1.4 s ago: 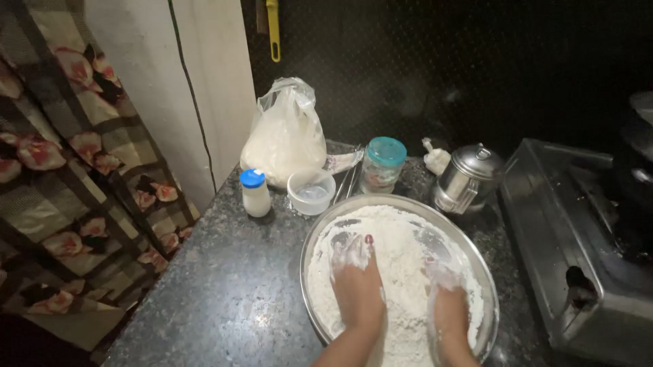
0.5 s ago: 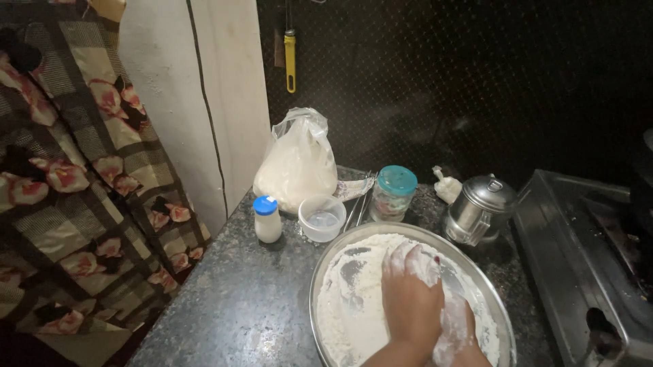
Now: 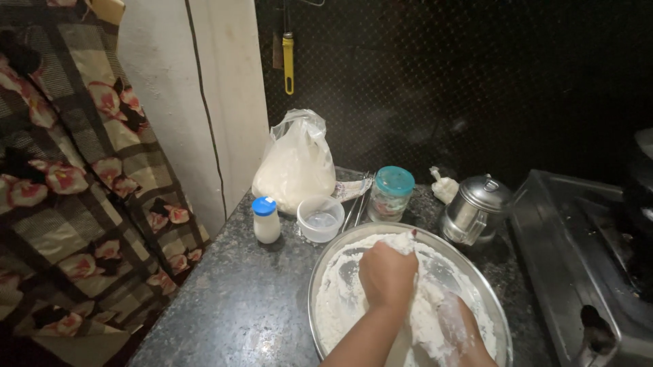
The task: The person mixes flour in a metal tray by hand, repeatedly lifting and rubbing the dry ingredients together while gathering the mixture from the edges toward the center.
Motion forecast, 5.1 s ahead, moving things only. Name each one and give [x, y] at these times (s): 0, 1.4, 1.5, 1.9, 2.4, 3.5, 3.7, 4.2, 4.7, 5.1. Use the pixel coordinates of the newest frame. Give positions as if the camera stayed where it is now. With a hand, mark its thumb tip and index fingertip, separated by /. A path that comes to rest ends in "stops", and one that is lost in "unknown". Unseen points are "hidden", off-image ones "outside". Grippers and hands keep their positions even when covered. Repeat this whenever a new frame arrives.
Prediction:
loose white flour: [416, 304] [420, 304] [420, 305] [398, 305] [413, 309] [410, 308] [409, 316] [406, 320] [415, 322] [423, 319]
left hand: [412, 255]/[396, 261] [407, 263]/[398, 269] [408, 271]/[402, 276] [468, 293]/[442, 270] [441, 276]/[427, 273] [385, 270]/[365, 257] [396, 296]/[393, 303] [423, 275]/[408, 271] [405, 275]/[395, 280] [395, 278]/[388, 282]

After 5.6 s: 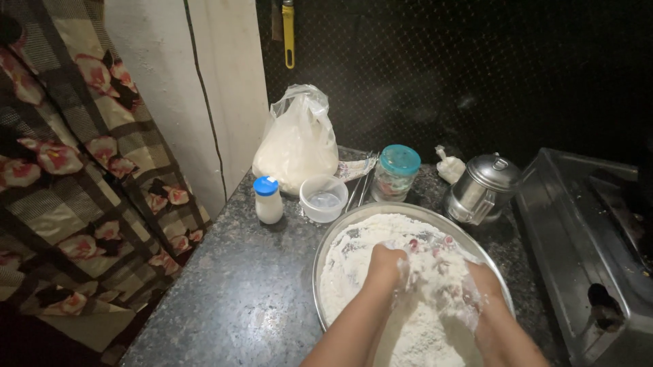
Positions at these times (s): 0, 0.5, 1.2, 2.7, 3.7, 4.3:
left hand: [404, 255]/[402, 255] [410, 249]/[407, 255] [396, 253]/[385, 252] [394, 251]/[397, 257] [401, 242]/[416, 253] [403, 250]/[401, 263]
right hand: [452, 260]/[435, 260] [450, 259]/[448, 267] [462, 271]/[454, 270] [459, 311]/[434, 304] [452, 243]/[434, 248] [454, 238]/[437, 245]

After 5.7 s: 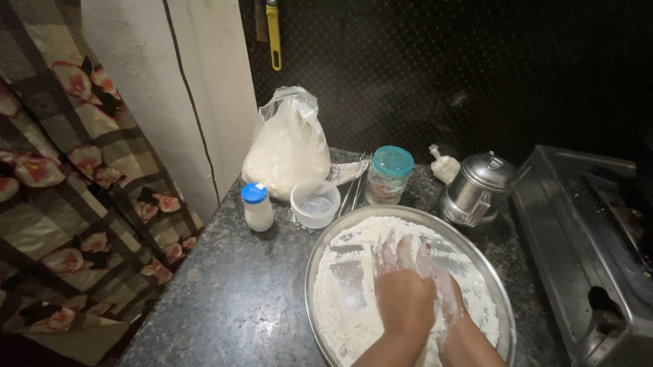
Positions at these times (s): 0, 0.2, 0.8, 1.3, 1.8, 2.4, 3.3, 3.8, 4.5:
loose white flour: [406, 294] [410, 293] [416, 290] [413, 289] [421, 294] [422, 299] [412, 301] [408, 298] [402, 300]
left hand: [423, 260]/[411, 246] [423, 232]/[408, 235] [381, 241]/[380, 252] [394, 251]/[395, 259] [396, 248]/[405, 259] [398, 254]/[394, 263] [377, 277]/[365, 263] [376, 286]/[365, 256] [366, 288]/[368, 256]
right hand: [429, 257]/[404, 259] [421, 280]/[392, 286] [445, 262]/[420, 275] [437, 257]/[430, 264] [448, 239]/[436, 255] [443, 238]/[436, 264] [444, 355]/[434, 283] outside/[427, 276] outside/[419, 273]

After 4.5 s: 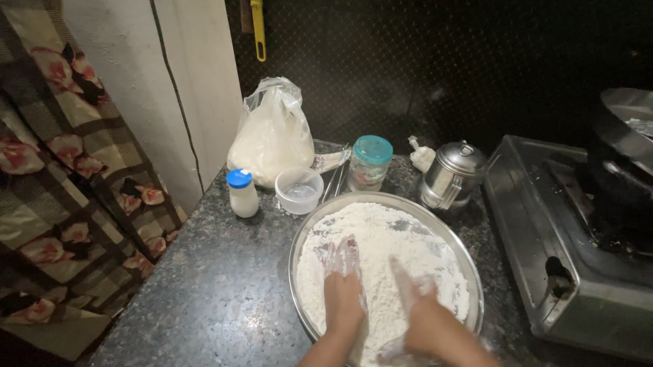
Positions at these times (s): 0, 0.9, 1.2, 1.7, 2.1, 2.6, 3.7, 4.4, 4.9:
loose white flour: [383, 277] [382, 267] [381, 266] [390, 266] [399, 266] [402, 267] [401, 273] [374, 274] [383, 284]
left hand: [350, 269]/[351, 239] [381, 255]/[380, 271] [390, 231]/[363, 217] [363, 235]/[356, 240] [374, 232]/[380, 247] [383, 242]/[382, 246] [378, 250]/[378, 244] [327, 228]/[325, 225] [317, 229]/[315, 209]
right hand: [386, 354]/[398, 252] [387, 238]/[382, 230] [406, 241]/[392, 242] [410, 244]/[394, 248] [424, 233]/[404, 242] [420, 233]/[412, 249] [417, 252]/[417, 247] [346, 223]/[347, 207] [328, 260]/[324, 237]

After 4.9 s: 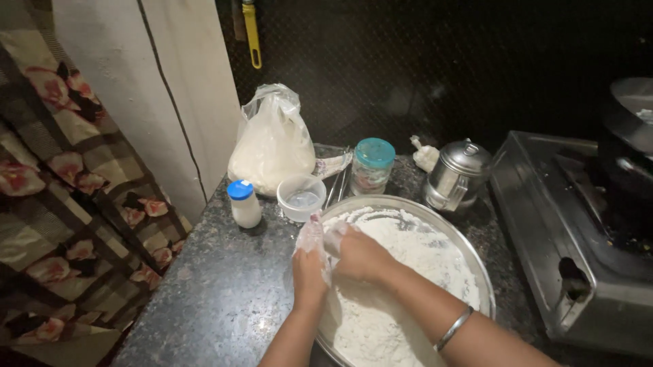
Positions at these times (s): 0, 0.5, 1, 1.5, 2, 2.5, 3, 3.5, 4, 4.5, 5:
loose white flour: [390, 291] [418, 291] [409, 286] [414, 285] [393, 294] [394, 291] [395, 291] [383, 288] [387, 277] [377, 270] [385, 267]
left hand: [319, 236]/[316, 215] [312, 222]/[330, 222] [320, 232]/[330, 228] [331, 255]/[337, 237] [330, 259]/[330, 272] [338, 266]/[334, 278] [342, 265]/[337, 277] [345, 255]/[343, 249] [359, 242]/[349, 233] [401, 256]/[392, 257] [407, 234]/[386, 219]
right hand: [331, 267]/[326, 243] [346, 309]/[354, 295] [360, 348]/[346, 325] [372, 339]/[364, 317] [401, 292]/[392, 255] [440, 286]/[428, 264] [451, 324]/[431, 259] [409, 363]/[384, 269] [399, 243]/[406, 233] [411, 239]/[398, 235] unknown

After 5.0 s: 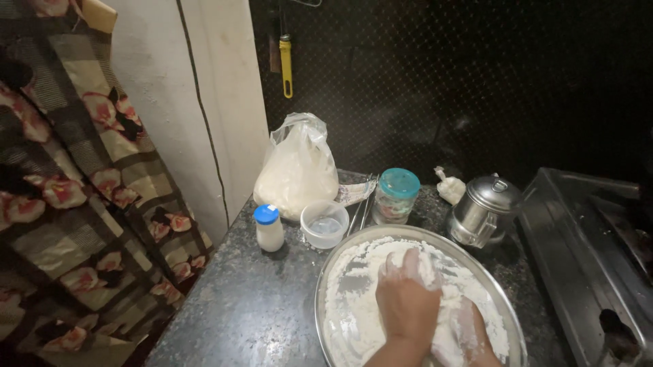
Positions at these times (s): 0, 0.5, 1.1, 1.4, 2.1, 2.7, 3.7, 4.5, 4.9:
loose white flour: [413, 306] [428, 309] [430, 310] [431, 309] [435, 313] [427, 315] [414, 306] [421, 313] [424, 312]
left hand: [437, 273]/[415, 255] [399, 261]/[390, 272] [416, 269]/[421, 271] [405, 272]/[401, 284] [407, 275]/[406, 289] [399, 280]/[389, 284] [434, 294]/[409, 259] [384, 256]/[393, 290] [412, 282]/[412, 287]

